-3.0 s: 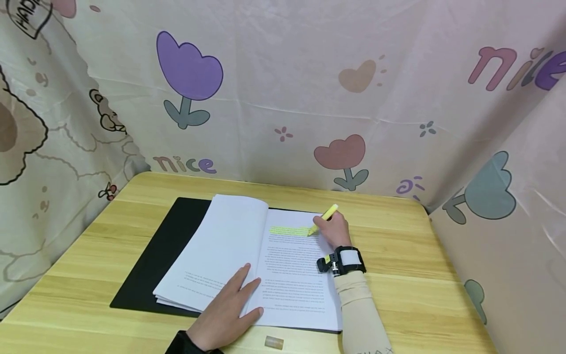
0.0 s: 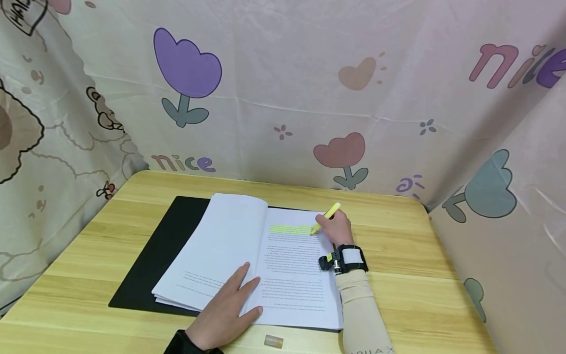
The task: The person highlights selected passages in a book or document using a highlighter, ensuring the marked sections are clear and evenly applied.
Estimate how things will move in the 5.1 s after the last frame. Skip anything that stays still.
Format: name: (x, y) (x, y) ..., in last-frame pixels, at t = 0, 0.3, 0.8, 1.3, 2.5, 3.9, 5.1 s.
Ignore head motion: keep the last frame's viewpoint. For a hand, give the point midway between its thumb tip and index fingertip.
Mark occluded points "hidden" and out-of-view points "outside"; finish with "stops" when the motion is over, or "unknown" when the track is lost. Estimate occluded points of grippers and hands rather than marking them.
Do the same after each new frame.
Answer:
yellow highlighter: (327, 216) (327, 216) (328, 216) (329, 216) (331, 216) (326, 213) (290, 220)
right hand: (316, 222) (317, 222) (317, 221) (318, 221) (319, 221) (315, 215) (279, 226)

